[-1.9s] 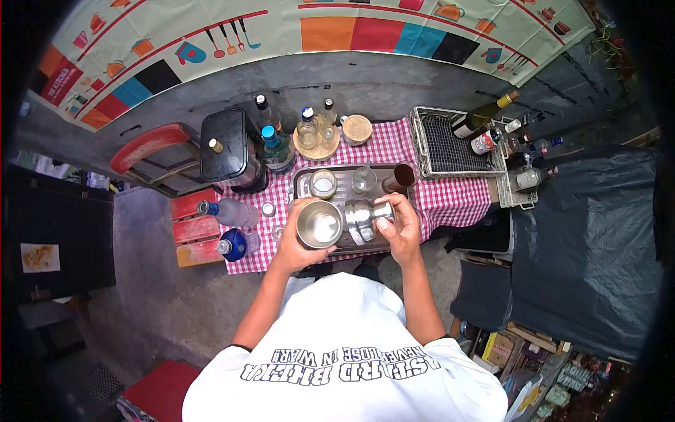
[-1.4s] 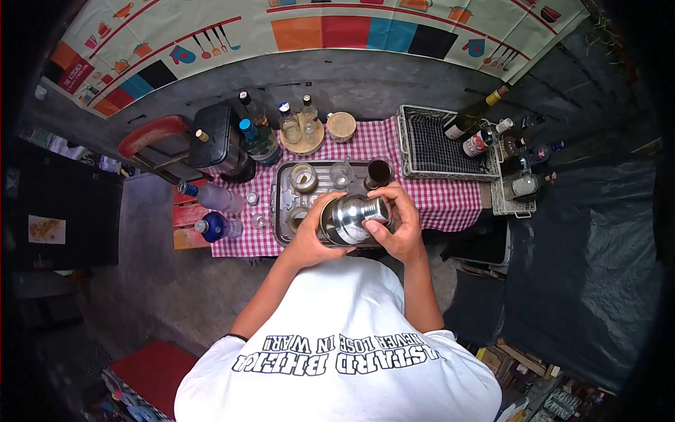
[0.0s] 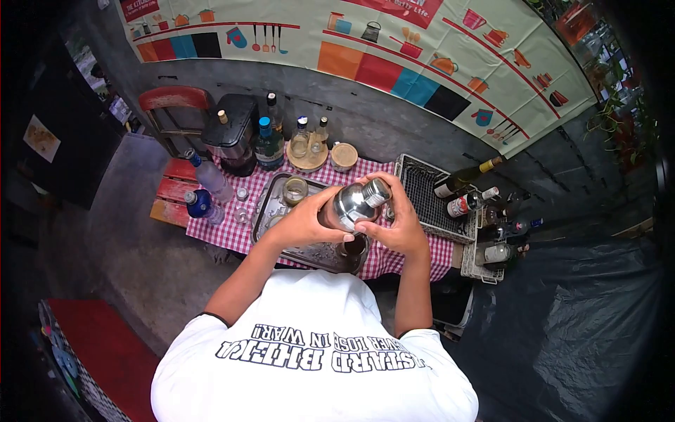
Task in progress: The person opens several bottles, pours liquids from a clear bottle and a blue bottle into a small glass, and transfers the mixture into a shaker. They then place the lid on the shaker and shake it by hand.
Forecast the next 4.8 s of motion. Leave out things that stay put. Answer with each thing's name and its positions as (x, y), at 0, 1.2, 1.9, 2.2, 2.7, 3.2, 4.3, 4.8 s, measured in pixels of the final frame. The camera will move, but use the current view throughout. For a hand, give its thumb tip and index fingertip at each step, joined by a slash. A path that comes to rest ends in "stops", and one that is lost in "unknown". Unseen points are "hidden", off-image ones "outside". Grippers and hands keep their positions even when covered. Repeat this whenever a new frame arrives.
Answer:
steel cocktail shaker cup: (335, 212) (243, 185) (248, 198) (295, 206) (357, 222) (374, 211) (284, 194) (271, 201)
domed steel shaker lid: (362, 200) (259, 175) (262, 179) (322, 184) (390, 201) (399, 187) (301, 162) (294, 181)
left hand: (350, 240)/(351, 196) (253, 211)/(256, 167) (255, 231)/(280, 193) (309, 241)/(304, 178) (360, 253)/(371, 204) (386, 232)/(371, 190) (296, 231)/(309, 177) (277, 228)/(271, 183)
right hand: (355, 228)/(370, 176) (242, 200)/(268, 155) (240, 204)/(256, 166) (296, 197)/(319, 167) (371, 223)/(379, 184) (376, 205)/(395, 165) (289, 186)/(305, 136) (267, 200)/(313, 168)

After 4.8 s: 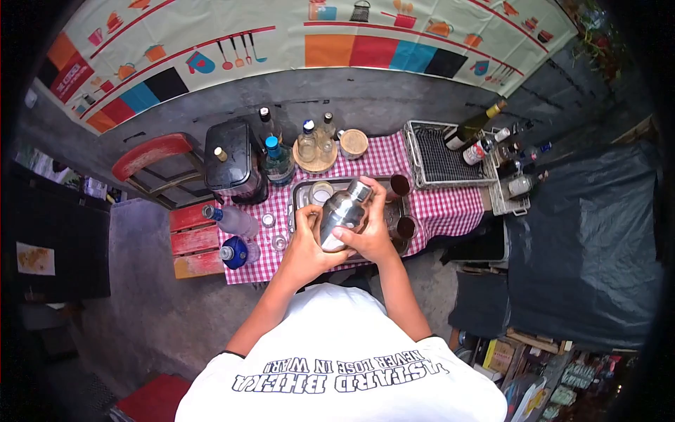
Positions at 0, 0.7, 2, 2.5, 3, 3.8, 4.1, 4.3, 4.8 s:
steel cocktail shaker cup: (333, 229) (406, 230) (426, 229) (378, 233) (396, 220) (443, 215) (438, 217) (426, 221) (371, 250)
domed steel shaker lid: (351, 202) (415, 208) (450, 215) (403, 199) (406, 202) (459, 197) (460, 196) (448, 205) (384, 236)
left hand: (350, 253)/(320, 209) (418, 254)/(408, 215) (424, 249)/(414, 208) (382, 264)/(365, 216) (399, 258)/(395, 216) (439, 242)/(430, 219) (427, 240)/(417, 224) (413, 244)/(404, 229) (382, 260)/(373, 230)
right hand: (334, 233)/(362, 178) (430, 209)/(403, 203) (427, 245)/(459, 210) (391, 223)/(412, 181) (421, 200)/(403, 198) (462, 200)/(465, 187) (452, 208)/(469, 181) (430, 221)/(457, 189) (367, 261)/(386, 231)

